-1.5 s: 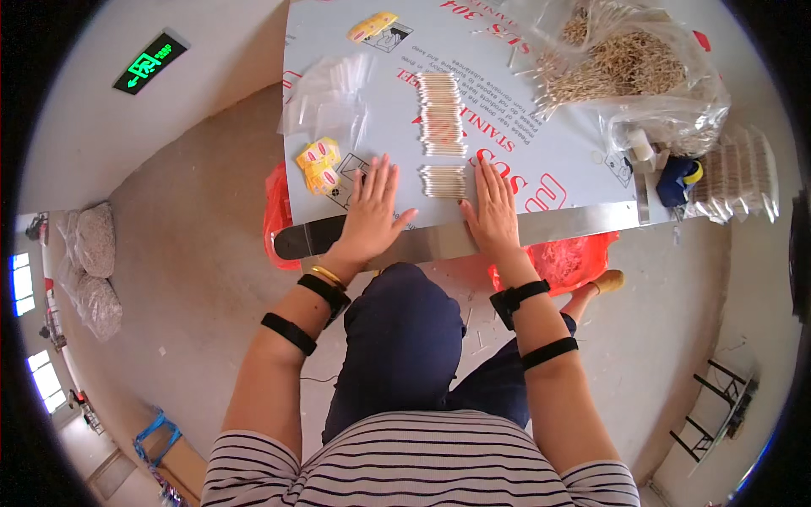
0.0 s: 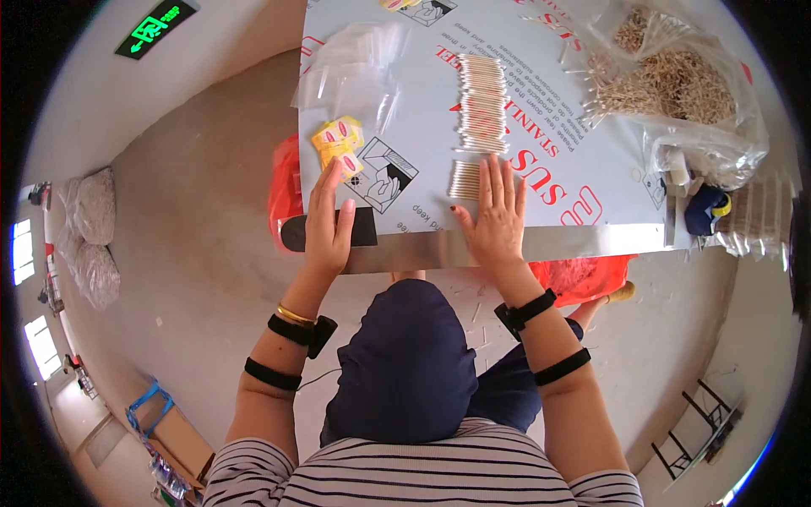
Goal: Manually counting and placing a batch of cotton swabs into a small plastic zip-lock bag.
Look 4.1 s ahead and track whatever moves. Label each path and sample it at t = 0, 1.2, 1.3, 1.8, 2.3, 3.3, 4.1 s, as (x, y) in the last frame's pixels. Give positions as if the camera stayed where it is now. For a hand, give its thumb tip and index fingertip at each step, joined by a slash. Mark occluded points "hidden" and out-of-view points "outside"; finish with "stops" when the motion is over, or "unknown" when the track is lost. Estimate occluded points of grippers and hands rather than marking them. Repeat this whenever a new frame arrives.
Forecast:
small batch of cotton swabs: (469, 180) (398, 194) (399, 194) (399, 195) (399, 195) (399, 194) hidden
yellow paper label: (347, 166) (347, 166) (347, 166) (350, 167) (355, 174) (393, 199) hidden
left hand: (348, 199)/(338, 162) (371, 214)/(381, 190) (371, 213)/(381, 189) (349, 172)/(335, 158) (351, 170)/(344, 165) (392, 187)/(382, 178) (312, 245)/(313, 204)
right hand: (453, 206)/(487, 160) (392, 225)/(414, 170) (391, 226)/(413, 170) unknown

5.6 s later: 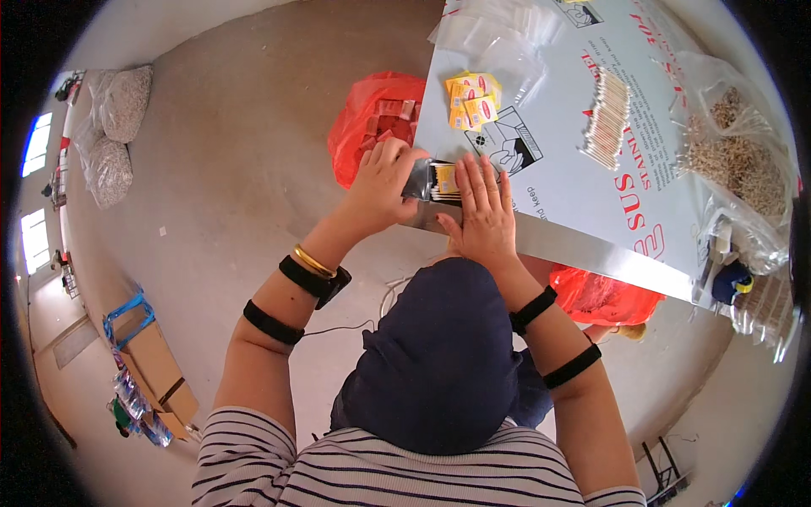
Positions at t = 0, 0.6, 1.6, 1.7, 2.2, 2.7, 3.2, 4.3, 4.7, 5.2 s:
small clear zip-lock bag: (416, 179) (409, 178) (394, 173) (395, 174) (399, 175) (396, 174) (398, 172) (408, 177) stops
left hand: (409, 195)/(423, 154) (413, 197)/(423, 154) (452, 231)/(435, 168) (452, 231)/(435, 168) (430, 223)/(398, 165) (439, 224)/(417, 169) (439, 217)/(414, 159) (387, 163)/(408, 168) (385, 161)/(407, 166) (379, 153)/(395, 154)

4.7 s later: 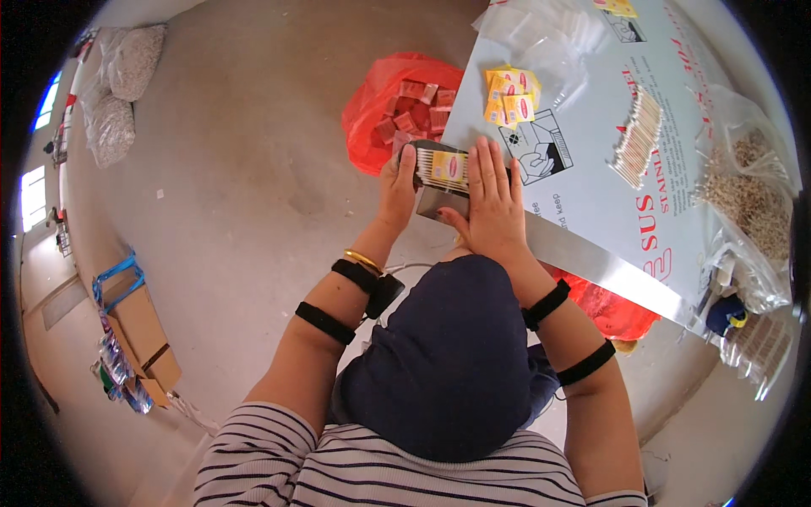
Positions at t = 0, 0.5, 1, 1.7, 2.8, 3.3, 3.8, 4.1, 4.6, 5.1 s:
left hand: (407, 145)/(428, 153) (401, 136)/(417, 139) (406, 142)/(420, 147) (426, 155)/(429, 152) (430, 158)/(432, 153) (430, 159)/(433, 155) (414, 153)/(424, 155) (404, 144)/(423, 151) (408, 146)/(424, 151) (412, 147)/(425, 155)

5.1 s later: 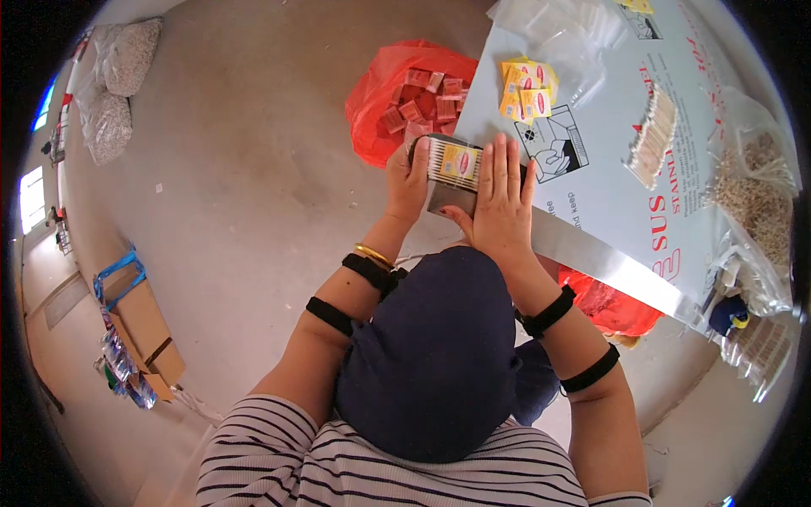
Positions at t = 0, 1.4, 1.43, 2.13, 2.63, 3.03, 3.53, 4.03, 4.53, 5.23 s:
small batch of cotton swabs: (455, 164) (436, 159) stops
left hand: (422, 141)/(436, 149) (515, 194)/(527, 174) (542, 200)/(556, 178) (615, 191)/(634, 160) (614, 191)/(629, 157) (620, 193)/(634, 143) (616, 190)/(627, 145) (619, 193)/(627, 145) (619, 193)/(630, 146) (619, 195)/(632, 152)

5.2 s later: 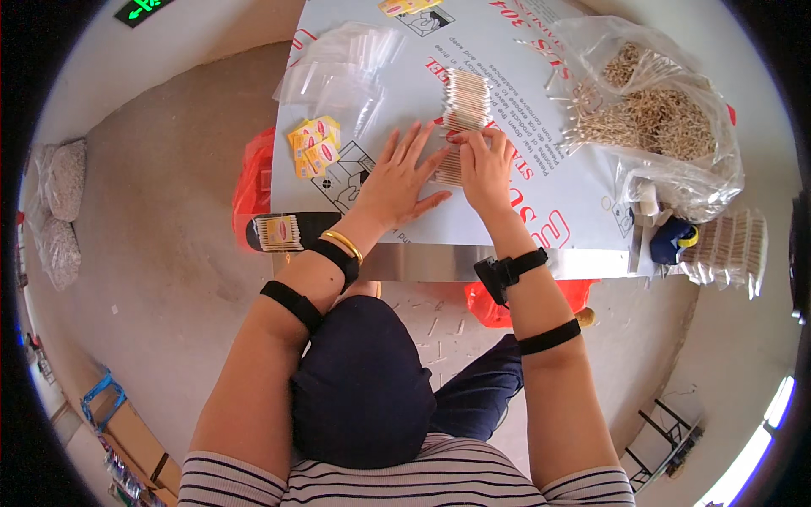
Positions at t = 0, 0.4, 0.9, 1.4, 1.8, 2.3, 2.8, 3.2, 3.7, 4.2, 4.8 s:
small clear zip-lock bag: (266, 233) (266, 233) (266, 233) (266, 233) (266, 233) (266, 233) (279, 232) stops
small batch of cotton swabs: (452, 166) (456, 171) (453, 175) (448, 173) (444, 172) (439, 175) (332, 223) (314, 229) (305, 229) (290, 232) (284, 231)
right hand: (462, 146)/(460, 137) (485, 167)/(485, 149) (457, 190)/(482, 155) (438, 192)/(470, 153) (429, 195)/(461, 151) (419, 201)/(454, 154) (325, 254)/(348, 195) (316, 259)/(335, 200) (304, 260)/(321, 201) (297, 259)/(316, 198) (289, 263)/(309, 200)

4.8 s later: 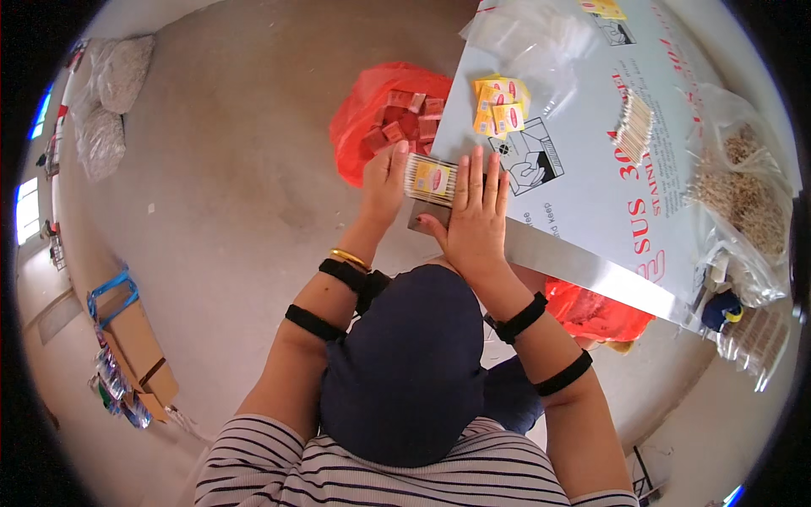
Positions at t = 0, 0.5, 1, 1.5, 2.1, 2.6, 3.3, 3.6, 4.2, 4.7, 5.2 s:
single cotton swab: hidden hidden (619, 158) (610, 149) (608, 152) (618, 190) hidden hidden hidden hidden hidden
left hand: (402, 145)/(409, 157) (365, 135)/(376, 125) (586, 165)/(597, 148) (583, 169)/(594, 145) (598, 155)/(595, 134) (614, 170)/(609, 178) (588, 157)/(594, 147) (593, 152)/(605, 138) (606, 168)/(616, 145) stops
right hand: (420, 215)/(469, 157) (539, 192)/(575, 158) (605, 179)/(622, 157) (620, 148)/(620, 146) (618, 153)/(621, 150) (622, 201)/(613, 195) (601, 310)/(597, 305) (633, 320)/(638, 315) (633, 184)/(634, 178) (627, 154)/(628, 143) (629, 147)/(626, 139)

